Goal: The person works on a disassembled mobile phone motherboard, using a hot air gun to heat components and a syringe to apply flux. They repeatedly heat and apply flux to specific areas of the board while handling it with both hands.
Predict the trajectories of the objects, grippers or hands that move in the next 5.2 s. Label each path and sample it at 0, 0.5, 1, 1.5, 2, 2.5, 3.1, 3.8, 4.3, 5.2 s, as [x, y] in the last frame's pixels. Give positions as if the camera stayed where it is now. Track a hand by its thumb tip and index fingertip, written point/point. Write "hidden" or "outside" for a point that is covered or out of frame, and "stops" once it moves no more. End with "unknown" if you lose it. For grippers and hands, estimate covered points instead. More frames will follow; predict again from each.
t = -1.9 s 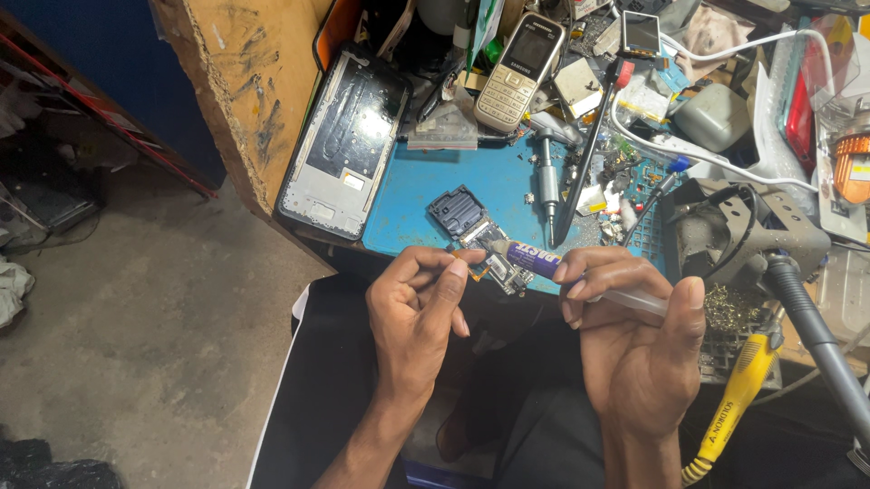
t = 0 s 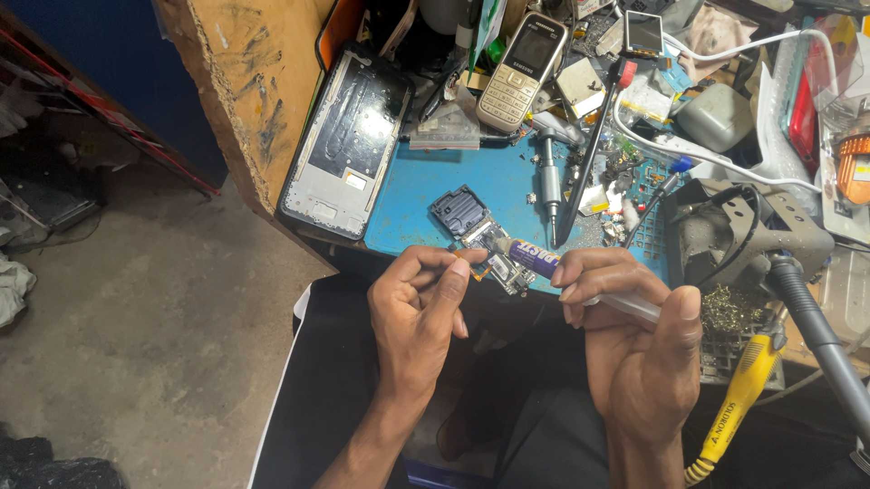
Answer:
flux syringe with purple label: [587, 285] [587, 285] [636, 280] [637, 266] [612, 251] [590, 276] [582, 277] [582, 276] [580, 276] [574, 272]
right hand: [709, 299]/[573, 308] [710, 301]/[571, 307] [803, 343]/[636, 324] [747, 346]/[633, 272] [647, 320]/[596, 248] [740, 310]/[593, 283] [728, 301]/[581, 287] [725, 296]/[582, 287] [720, 296]/[575, 287] [724, 284]/[576, 282]

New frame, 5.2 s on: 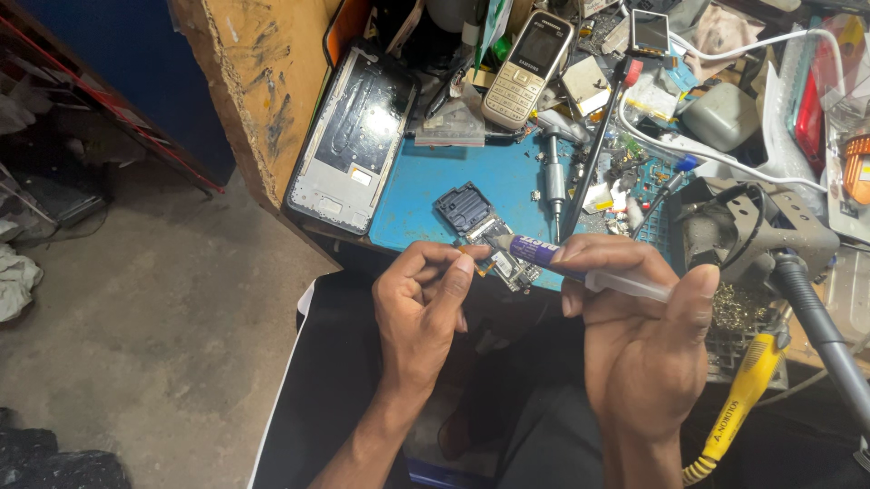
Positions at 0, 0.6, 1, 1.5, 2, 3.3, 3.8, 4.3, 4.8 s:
flux syringe with purple label: [579, 268] [575, 267] [573, 265] [616, 268] [660, 264] [614, 213] stops
gray soldering iron: [826, 340] [826, 340] [826, 340] [826, 340] [826, 340] [826, 340] [826, 340] [842, 353] [854, 394]
right hand: [730, 280]/[580, 278] [727, 277]/[572, 279] [724, 274]/[567, 279] [747, 277]/[590, 274] [711, 332]/[649, 254] [587, 292]/[601, 253] [741, 417]/[810, 363] [800, 358]/[862, 328] [869, 427]/outside

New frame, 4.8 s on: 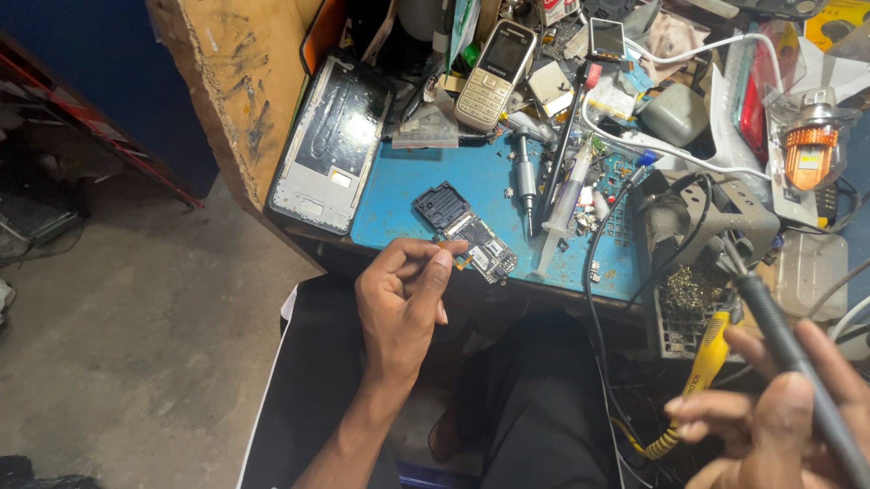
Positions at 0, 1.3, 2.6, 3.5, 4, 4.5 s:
gray soldering iron: [788, 356] [637, 241] [619, 254] [587, 257] [588, 261] [612, 259]
tiny phone component with orange flex cable: [458, 264] [453, 258] [455, 232] [486, 242] [488, 244] [556, 225]
left hand: [446, 252]/[446, 260] [440, 252]/[439, 255] [447, 224]/[444, 223] [477, 240]/[479, 237] [473, 236]/[463, 223] [449, 213]/[440, 209]
right hand: [802, 385]/[824, 344] [594, 219]/[593, 219] [572, 223]/[583, 210] [491, 248]/[547, 191] [493, 251]/[543, 193] [555, 232]/[576, 196]

